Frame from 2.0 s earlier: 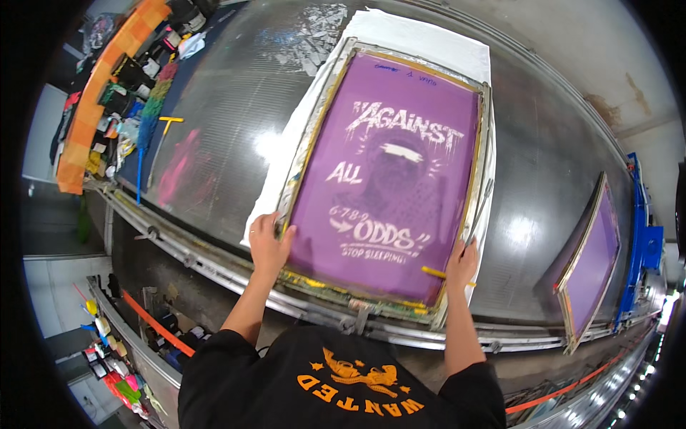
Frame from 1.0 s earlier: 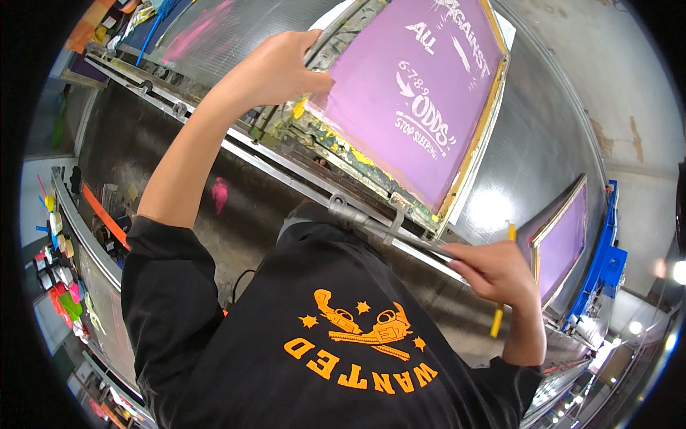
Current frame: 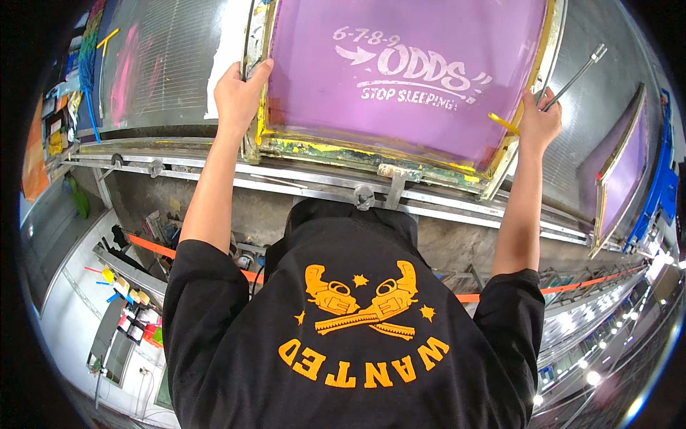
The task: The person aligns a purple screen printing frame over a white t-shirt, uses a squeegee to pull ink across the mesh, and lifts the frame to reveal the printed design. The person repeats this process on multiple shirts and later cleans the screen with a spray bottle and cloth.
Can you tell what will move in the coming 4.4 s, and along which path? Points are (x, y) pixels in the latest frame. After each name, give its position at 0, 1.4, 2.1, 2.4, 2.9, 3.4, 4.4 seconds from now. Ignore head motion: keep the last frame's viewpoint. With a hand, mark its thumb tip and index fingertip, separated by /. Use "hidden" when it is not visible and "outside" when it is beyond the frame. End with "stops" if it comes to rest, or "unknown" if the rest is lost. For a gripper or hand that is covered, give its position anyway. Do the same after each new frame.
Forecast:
purple screen printing frame with white lettering: (407, 32) (413, 8) (411, 8) (412, 10) (412, 39) (418, 17) (419, 17)
T-handle socket wrench with yellow handle: (551, 102) (532, 107) (535, 112) (536, 119) (540, 122) stops
left hand: (270, 63)/(259, 73) (467, 34)/outside (455, 30)/outside (426, 14)/outside unknown
right hand: (526, 89)/(547, 91) (510, 108)/(520, 128) (509, 114)/(519, 133) (515, 119)/(521, 137) (517, 124)/(522, 141) (517, 132)/(525, 132) (518, 128)/(522, 135)

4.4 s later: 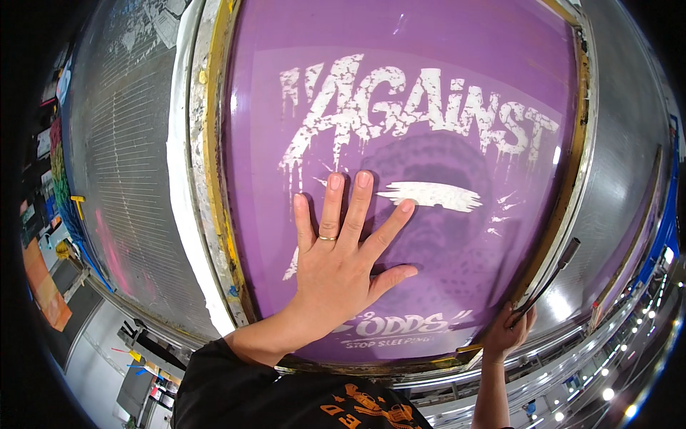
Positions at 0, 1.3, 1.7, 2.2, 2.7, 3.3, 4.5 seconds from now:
purple screen printing frame with white lettering: (413, 198) (403, 199) (403, 192) (401, 189) (396, 194) (430, 206) (383, 334)
T-handle socket wrench with yellow handle: (533, 300) (527, 302) (523, 300) (517, 296) (520, 297) (497, 298) (416, 418)
left hand: (411, 269)/(409, 204) (403, 272)/(393, 207) (396, 266)/(387, 199) (447, 282)/(461, 216) (454, 269)/(474, 211) (426, 268)/(444, 226) (262, 340)/(259, 317)
right hand: (509, 306)/(511, 312) (504, 309)/(511, 312) (502, 307)/(506, 319) (498, 303)/(503, 320) (499, 305)/(505, 316) (488, 292)/(488, 304) (433, 423)/(419, 419)

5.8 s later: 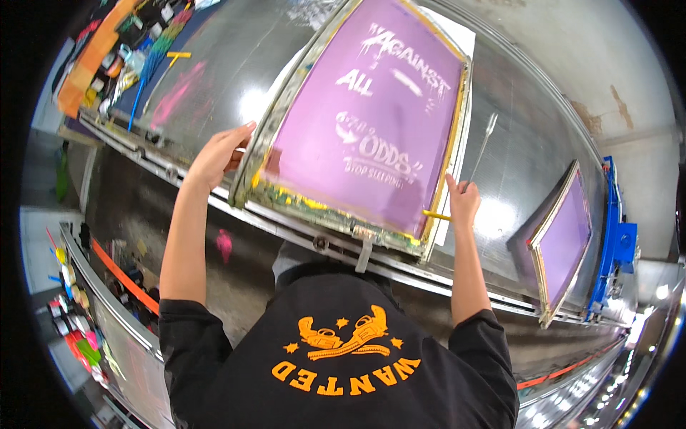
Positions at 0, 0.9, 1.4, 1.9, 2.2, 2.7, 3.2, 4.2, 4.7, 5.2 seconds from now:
purple screen printing frame with white lettering: (377, 113) (380, 127) (374, 139) (365, 156) (369, 151) (372, 134) (372, 134) (367, 143) stops
T-handle socket wrench with yellow handle: (471, 180) (466, 183) (457, 184) (450, 189) (452, 191) (502, 230) (506, 242) stops
left hand: (253, 127)/(258, 141) (288, 139)/(276, 145) (286, 134)/(268, 124) (298, 111)/(275, 100) (297, 111)/(276, 100) (265, 141)/(250, 127) (251, 155)/(238, 147) (275, 132)/(257, 128) (272, 137)/(256, 132) (272, 140)/(258, 129)
right hand: (447, 177)/(460, 196) (451, 188)/(457, 201) (444, 190)/(448, 199) (439, 189)/(447, 202) (438, 189)/(443, 205) (496, 224)/(497, 224) (500, 239)/(508, 236) (437, 201)/(457, 197) (431, 204)/(451, 202) (430, 207)/(449, 206)

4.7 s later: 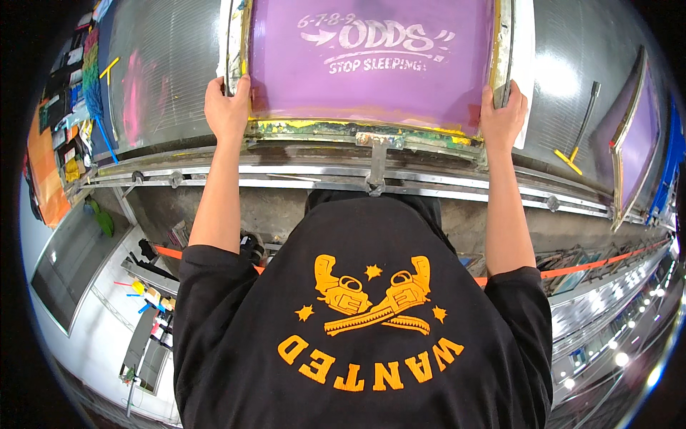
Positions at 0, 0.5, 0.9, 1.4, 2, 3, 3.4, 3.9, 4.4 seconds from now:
purple screen printing frame with white lettering: (370, 24) (374, 20) (377, 10) (383, 9) (367, 21) (373, 20) (372, 16) (372, 6) outside

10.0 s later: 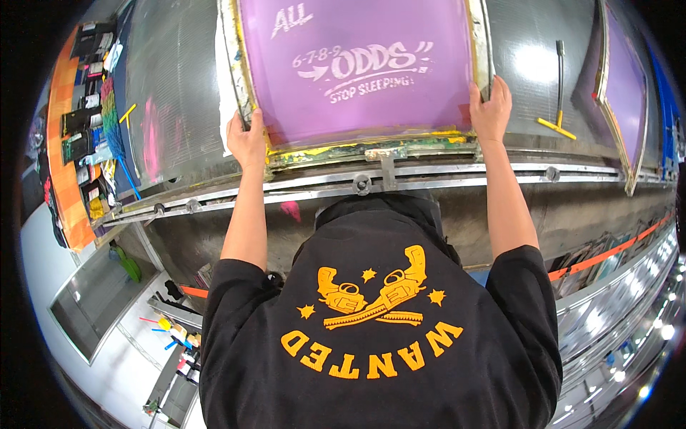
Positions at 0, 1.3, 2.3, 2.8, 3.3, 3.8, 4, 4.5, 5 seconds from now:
purple screen printing frame with white lettering: (359, 34) (361, 35) (350, 36) (341, 45) (289, 61) (289, 61) (289, 61) (289, 61) (339, 44)
T-handle socket wrench with yellow handle: (561, 91) (561, 91) (589, 121) (444, 183) (420, 189) (403, 182) (401, 187) (393, 168) (439, 193)
left hand: (257, 110)/(239, 112) (381, 174)/(368, 136) (401, 191)/(372, 139) (380, 187)/(358, 141) (316, 135)/(321, 90) (434, 212)/(395, 176) (446, 203)/(399, 176) (275, 121)/(309, 85) (331, 165)/(316, 142)
right hand: (472, 85)/(493, 76) (531, 97)/(542, 92) (612, 160)/(597, 151) (470, 218)/(475, 211) (407, 226)/(421, 206) (453, 222)/(436, 207) (454, 234)/(434, 218) (384, 187)/(385, 183) (438, 233)/(439, 221)

